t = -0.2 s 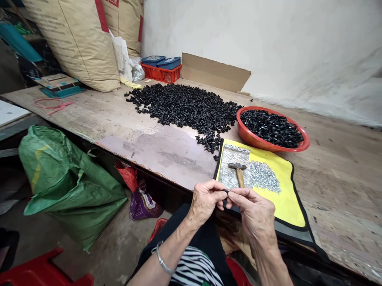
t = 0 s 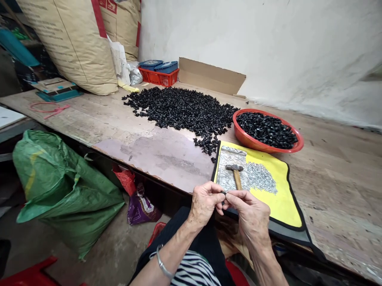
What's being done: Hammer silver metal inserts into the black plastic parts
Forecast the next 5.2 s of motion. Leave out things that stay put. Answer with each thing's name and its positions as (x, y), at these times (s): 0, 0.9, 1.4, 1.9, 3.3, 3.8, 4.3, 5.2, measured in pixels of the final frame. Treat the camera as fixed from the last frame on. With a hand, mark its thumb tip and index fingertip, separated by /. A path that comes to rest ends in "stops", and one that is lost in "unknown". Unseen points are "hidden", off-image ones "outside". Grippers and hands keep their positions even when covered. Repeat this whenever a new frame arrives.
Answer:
wooden-handled hammer: (238, 180) (246, 194) (249, 184) (237, 187) hidden (247, 181) stops
small black plastic part: (224, 193) (219, 170) (219, 169) (218, 170) (216, 176) (228, 188) hidden hidden
left hand: (226, 195)/(225, 193) (218, 173)/(218, 171) (218, 174)/(218, 171) (217, 174)/(215, 166) (216, 177)/(211, 169) (230, 192)/(225, 183) (209, 160)/(210, 160) (218, 177)/(216, 172)
right hand: (227, 193)/(228, 194) (245, 200)/(244, 205) (245, 198)/(245, 193) (241, 200)/(241, 192) unknown

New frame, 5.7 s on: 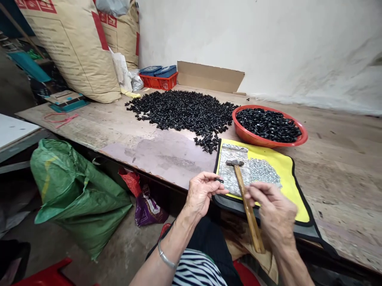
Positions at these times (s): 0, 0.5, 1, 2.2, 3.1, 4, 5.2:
wooden-handled hammer: (242, 186) (242, 186) (242, 186) (240, 181) (247, 180) (248, 174) (244, 176)
small black plastic part: (220, 180) (224, 186) (222, 185) (221, 172) (220, 166) stops
left hand: (224, 182)/(218, 179) (228, 188)/(223, 185) (226, 187)/(221, 184) (223, 172)/(218, 171) (219, 169)/(218, 166) (219, 169)/(218, 166) (216, 167)/(213, 167)
right hand: (250, 187)/(250, 186) (227, 186)/(226, 186) (223, 186)/(225, 185) (239, 185)/(242, 183) (243, 190)/(246, 198) (243, 185)/(245, 174) (243, 182)/(240, 181)

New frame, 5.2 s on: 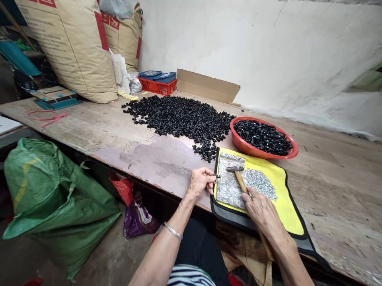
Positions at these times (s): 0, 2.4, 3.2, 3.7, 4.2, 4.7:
wooden-handled hammer: (243, 187) (243, 200) stops
left hand: (217, 177)/(213, 177) (216, 154)/(216, 160) (199, 172)/(201, 171) (210, 176)/(213, 175) (211, 176)/(209, 175) (212, 163)/(210, 167)
right hand: (243, 193)/(240, 192) (265, 193)/(265, 194) (255, 186)/(252, 183) (260, 185)/(256, 187) (261, 186)/(257, 186) (262, 186)/(260, 188)

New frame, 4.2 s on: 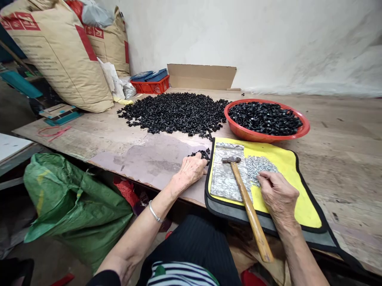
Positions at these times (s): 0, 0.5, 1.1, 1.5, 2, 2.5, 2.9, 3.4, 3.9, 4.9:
wooden-handled hammer: (244, 193) (244, 193) (244, 193) (244, 193) (244, 193) (244, 193) (244, 193) (242, 181) (247, 189) (232, 188)
small black plastic part: hidden hidden (212, 172) (216, 185) (216, 188) (215, 193) (218, 195) (209, 178) (211, 173) (210, 173)
left hand: (204, 169)/(202, 168) (202, 155)/(200, 160) (217, 177)/(211, 173) (221, 189)/(216, 184) (220, 192)/(215, 188) (218, 196)/(215, 192) (220, 197)/(219, 197) (211, 181)/(208, 180) (209, 176)/(210, 176) (209, 177)/(209, 175)
right hand: (260, 174)/(257, 175) (262, 174)/(260, 176) (256, 178)/(255, 178) (223, 186)/(223, 187) (220, 188)/(224, 186) (217, 192)/(221, 191) (218, 193)/(223, 193) (236, 186)/(242, 186) (240, 191)/(249, 197) (237, 199)/(238, 189)

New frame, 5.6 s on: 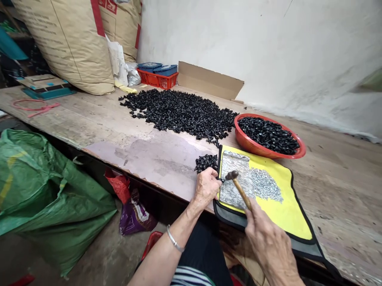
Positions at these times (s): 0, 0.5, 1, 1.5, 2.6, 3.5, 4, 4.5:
wooden-handled hammer: (244, 196) (263, 197) (248, 194) stops
small black plastic part: (221, 180) (222, 179) (225, 182) (231, 192) hidden hidden hidden hidden
left hand: (220, 183)/(220, 177) (220, 183)/(219, 177) (227, 185)/(221, 177) (232, 195)/(224, 186) (228, 192)/(222, 189) unknown
right hand: (252, 211)/(251, 196) (253, 213)/(256, 196) (248, 198)/(245, 190) (243, 198)/(237, 196) (275, 134)/(278, 130) (250, 113)/(254, 115) unknown

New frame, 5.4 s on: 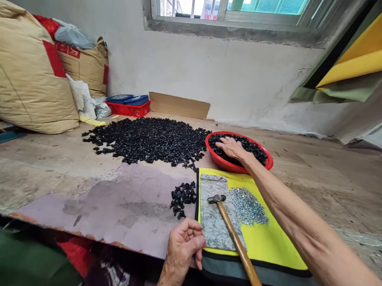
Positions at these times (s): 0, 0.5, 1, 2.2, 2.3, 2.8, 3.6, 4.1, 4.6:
small black plastic part: hidden hidden hidden (197, 231) (201, 233) (214, 246) (212, 251) (212, 257) (211, 255)
left hand: (205, 233)/(201, 231) (157, 233)/(153, 232) (182, 216)/(187, 210) (198, 233)/(191, 226) (202, 237)/(195, 230) (219, 255)/(211, 246) (219, 260)/(212, 251) (217, 259)/(211, 256) (213, 257)/(210, 256)

